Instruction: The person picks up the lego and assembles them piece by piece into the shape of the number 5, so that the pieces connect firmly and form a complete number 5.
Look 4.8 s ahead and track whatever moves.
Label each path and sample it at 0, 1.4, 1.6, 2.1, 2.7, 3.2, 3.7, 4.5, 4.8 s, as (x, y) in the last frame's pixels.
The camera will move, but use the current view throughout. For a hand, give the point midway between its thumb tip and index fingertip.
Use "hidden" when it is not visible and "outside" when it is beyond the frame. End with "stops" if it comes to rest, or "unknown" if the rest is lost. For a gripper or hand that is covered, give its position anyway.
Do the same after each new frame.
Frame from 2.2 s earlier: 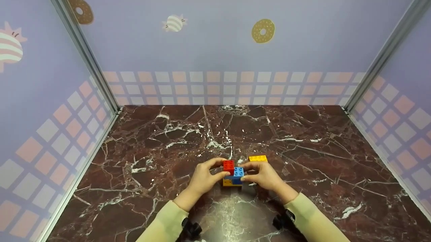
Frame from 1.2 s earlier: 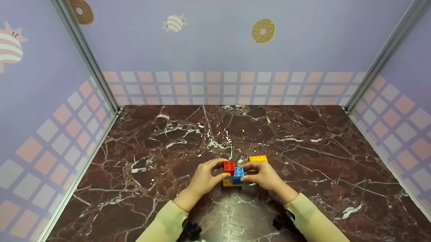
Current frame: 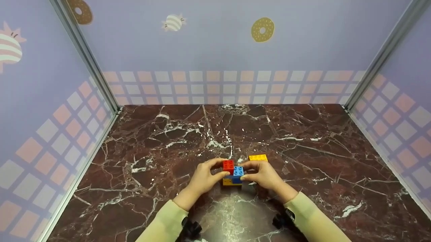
right hand: (237, 170) (237, 170) (237, 170) (238, 170) (237, 170) (238, 169) (242, 163) (255, 152) (257, 153)

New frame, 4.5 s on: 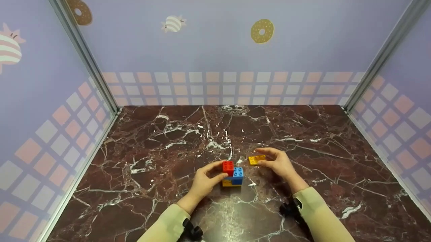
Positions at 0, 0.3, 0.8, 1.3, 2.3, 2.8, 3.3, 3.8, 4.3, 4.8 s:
flat yellow lego brick: (257, 160) (258, 160) (257, 160) (257, 160) (249, 157) (246, 157) (242, 159) (237, 163) stops
right hand: (254, 153) (256, 154) (257, 158) (258, 158) (249, 155) (247, 155) (243, 157) (238, 161) (236, 162) (234, 161)

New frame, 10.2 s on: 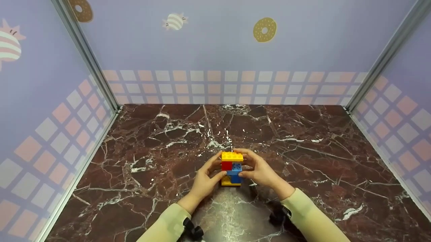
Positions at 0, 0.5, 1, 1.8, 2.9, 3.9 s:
red, blue and yellow lego stack: (232, 172) (232, 169) (232, 166) stops
flat yellow lego brick: (232, 157) (232, 151) (232, 148) (227, 146) (227, 150) (227, 150)

